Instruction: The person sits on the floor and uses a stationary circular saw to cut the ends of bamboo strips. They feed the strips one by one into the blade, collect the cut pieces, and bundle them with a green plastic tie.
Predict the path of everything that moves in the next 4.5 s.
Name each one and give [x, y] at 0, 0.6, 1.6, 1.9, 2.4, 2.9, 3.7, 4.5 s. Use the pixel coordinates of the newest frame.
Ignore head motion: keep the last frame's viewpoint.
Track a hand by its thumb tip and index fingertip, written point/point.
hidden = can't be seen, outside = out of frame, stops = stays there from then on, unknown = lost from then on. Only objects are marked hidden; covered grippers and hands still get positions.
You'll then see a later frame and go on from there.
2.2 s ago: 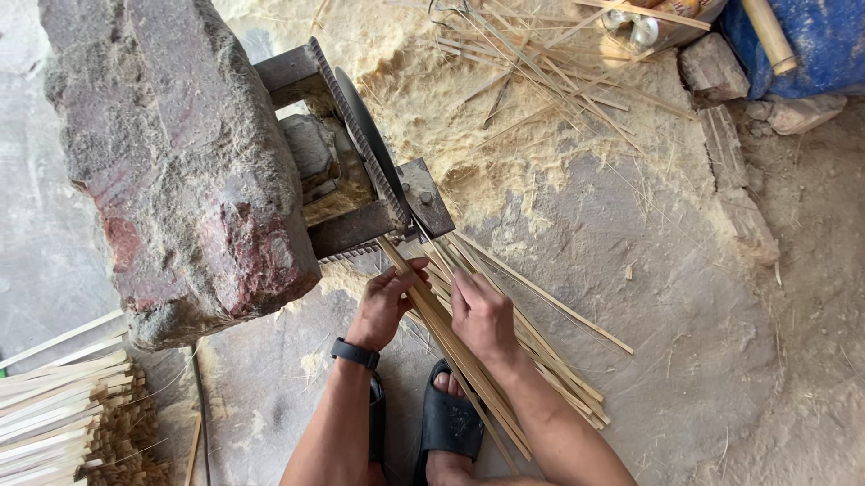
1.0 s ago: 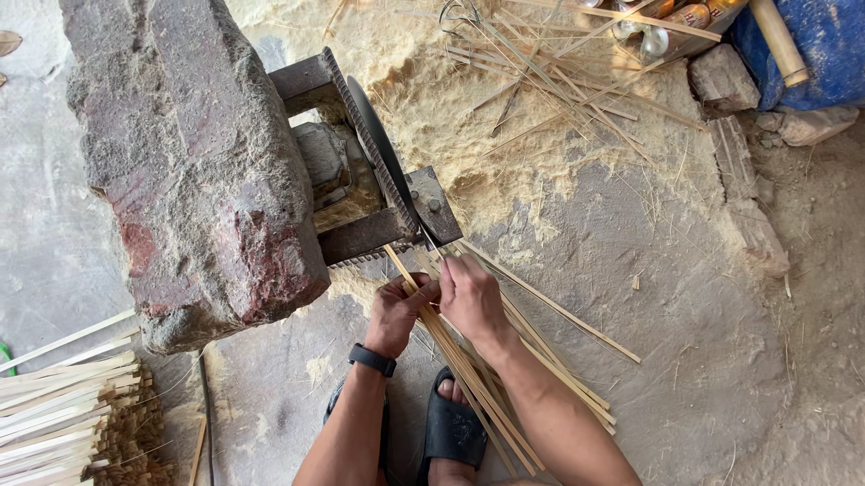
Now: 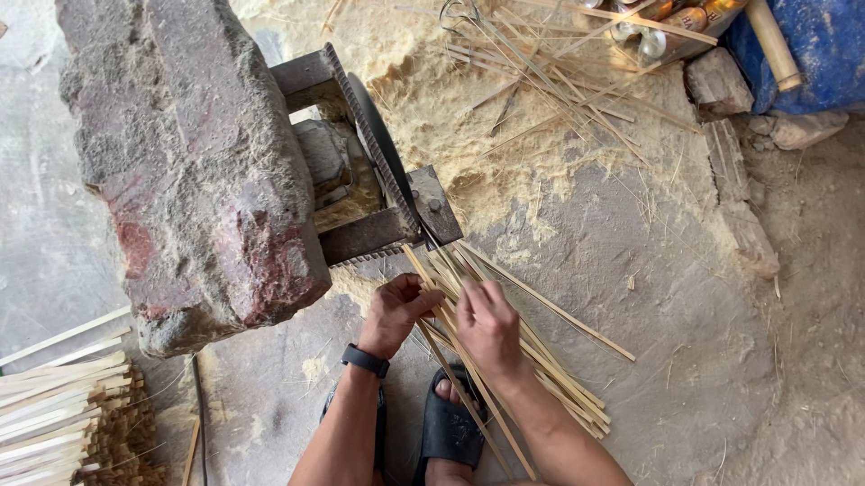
small bunch of thin bamboo strips: [459, 358] [462, 357] [462, 365] [458, 366] [455, 373] [457, 376] hidden hidden
bunch of trimmed bamboo strips: [537, 358] [537, 358] [537, 358] [537, 358] [537, 358] [537, 358] [537, 358] [505, 344]
left hand: [435, 294]/[431, 290] [439, 290]/[439, 286] [432, 287]/[433, 272] [422, 279]/[419, 268] [418, 272]/[420, 272] [432, 321]/[437, 307] [439, 286]/[435, 276] [455, 340]/[456, 335]
right hand: [465, 292]/[464, 281] [465, 313]/[463, 296] [457, 318]/[454, 314] [449, 272]/[448, 271] [461, 319]/[475, 298] [444, 268]/[443, 269] [455, 282]/[452, 276] [518, 400]/[542, 349]

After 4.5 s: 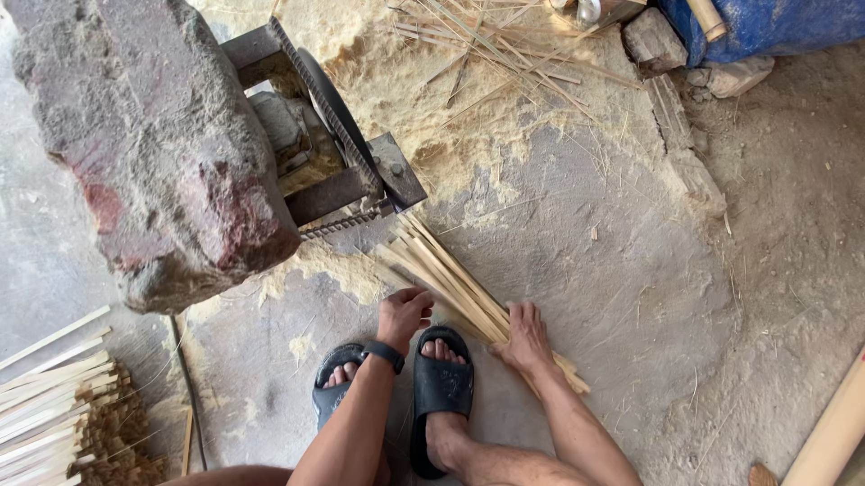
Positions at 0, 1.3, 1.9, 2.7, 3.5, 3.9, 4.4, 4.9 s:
bunch of trimmed bamboo strips: [476, 300] [640, 324] [217, 216] [171, 394] [171, 394] [171, 394] hidden hidden
large bundle of bamboo strips: hidden hidden outside outside outside outside hidden [828, 363]
left hand: [427, 295]/[428, 293] [596, 450]/[592, 392] outside outside outside outside unknown
right hand: [492, 351]/[511, 301] [468, 396]/[475, 374] outside outside outside outside unknown

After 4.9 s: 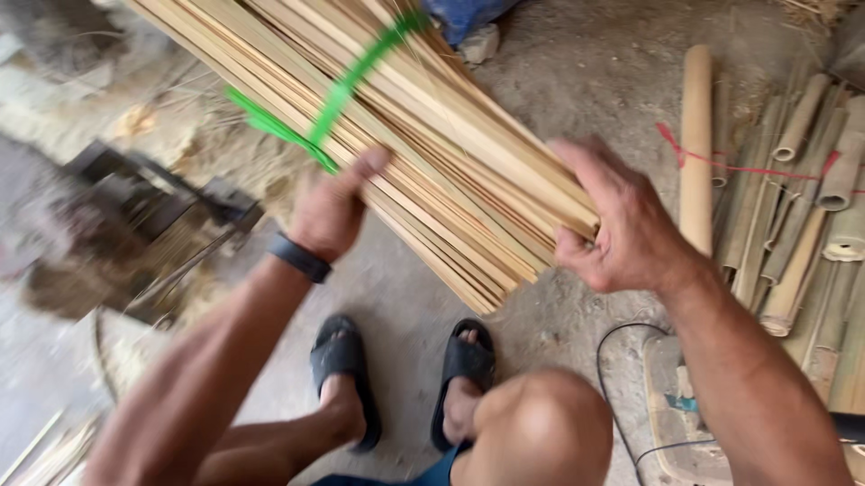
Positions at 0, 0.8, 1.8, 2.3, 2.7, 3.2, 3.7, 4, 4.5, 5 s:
large bundle of bamboo strips: [392, 121] [482, 176] [491, 183] [495, 176] [496, 168] [504, 160] [493, 166] [494, 164] [502, 167] [502, 167]
green plastic tie: [338, 97] [482, 150] [482, 154] [600, 140] [608, 183] [619, 239] stops
left hand: [377, 160]/[372, 131] [496, 221]/[454, 215] [515, 217]/[460, 220] [521, 221]/[467, 235] [522, 212]/[468, 232] [503, 222]/[484, 226] [486, 204]/[471, 219] [496, 207]/[458, 220] [442, 225]/[445, 231] [456, 209]/[459, 216]
right hand: [571, 225]/[550, 146] [486, 183]/[491, 168] [500, 169]/[499, 157] [685, 124]/[695, 132] unknown

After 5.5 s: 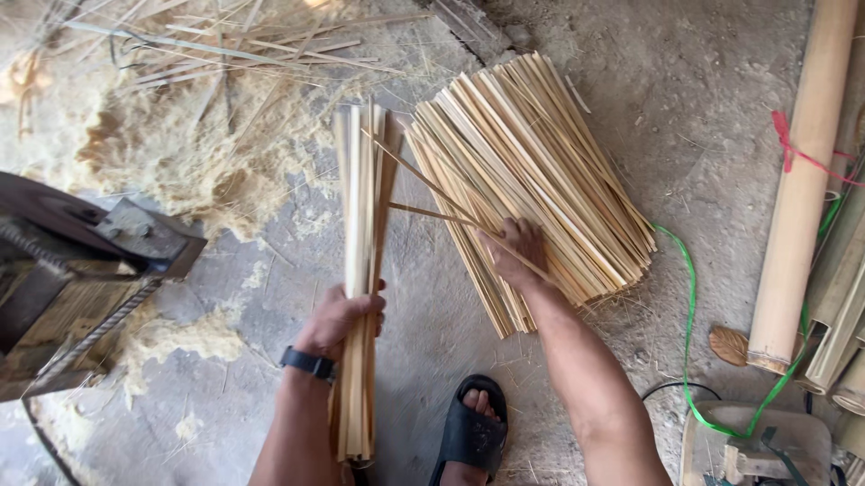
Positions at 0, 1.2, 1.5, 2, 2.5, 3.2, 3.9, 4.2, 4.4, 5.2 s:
thick handful of bamboo strips: [361, 277] [58, 328] [19, 370] [357, 403] [330, 385] [321, 386] [295, 366] [300, 367] [292, 366] [296, 354]
left hand: [380, 299]/[381, 288] [217, 429]/[202, 359] [219, 436]/[200, 418] [374, 415]/[346, 366] [422, 458]/[372, 358] [245, 335]/[263, 313] [235, 311]/[246, 299] [238, 305]/[249, 298] [233, 303]/[240, 298] [239, 304]/[241, 291]
right hand: [491, 242]/[482, 234] [507, 191]/[517, 205] [423, 282]/[455, 188] [291, 485]/[283, 442] [337, 441]/[338, 418] [324, 398]/[325, 357] [281, 327]/[276, 318] [284, 327]/[280, 322] [274, 331]/[276, 321] [210, 270]/[215, 272]

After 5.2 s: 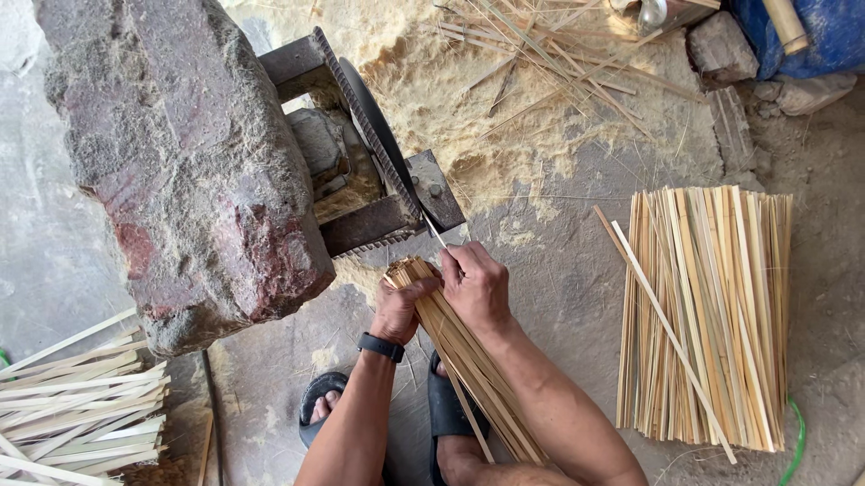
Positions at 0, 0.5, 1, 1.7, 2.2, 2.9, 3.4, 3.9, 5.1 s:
left hand: [433, 286]/[434, 271] [435, 276]/[437, 269] [430, 274]/[431, 265] [434, 275]/[433, 267] [419, 278]/[416, 268] [427, 266]/[423, 259] [428, 266]/[430, 256] [433, 267]/[431, 257] [426, 272]/[420, 252]
right hand: [444, 250]/[447, 254] [473, 310]/[478, 300] [462, 276]/[458, 269] [488, 306]/[485, 294] [501, 312]/[496, 298] [455, 263]/[453, 260] [472, 294]/[471, 282] [468, 289]/[465, 271] [472, 304]/[466, 296]

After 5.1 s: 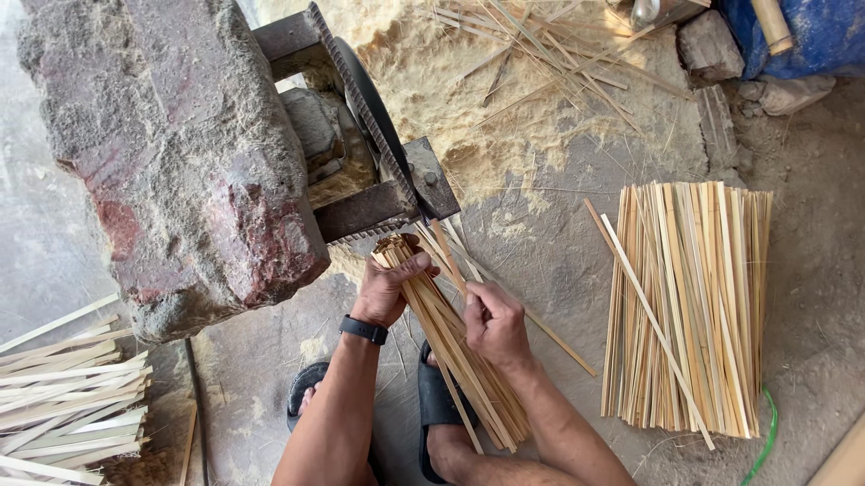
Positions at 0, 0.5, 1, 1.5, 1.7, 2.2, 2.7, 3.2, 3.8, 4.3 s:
left hand: [422, 261]/[415, 241] [424, 264]/[420, 251] [429, 256]/[426, 249] [430, 256]/[423, 247] [433, 251]/[427, 244] [425, 257]/[426, 246] [436, 260]/[434, 251] [424, 262]/[427, 248] stops
right hand: [467, 295]/[461, 286] [444, 244]/[441, 248] [474, 293]/[474, 287] [508, 312]/[517, 298] [457, 301]/[459, 290] [446, 247]/[444, 244] [476, 282]/[476, 272] [440, 238]/[439, 230] [453, 254]/[451, 247] [466, 290]/[470, 273]

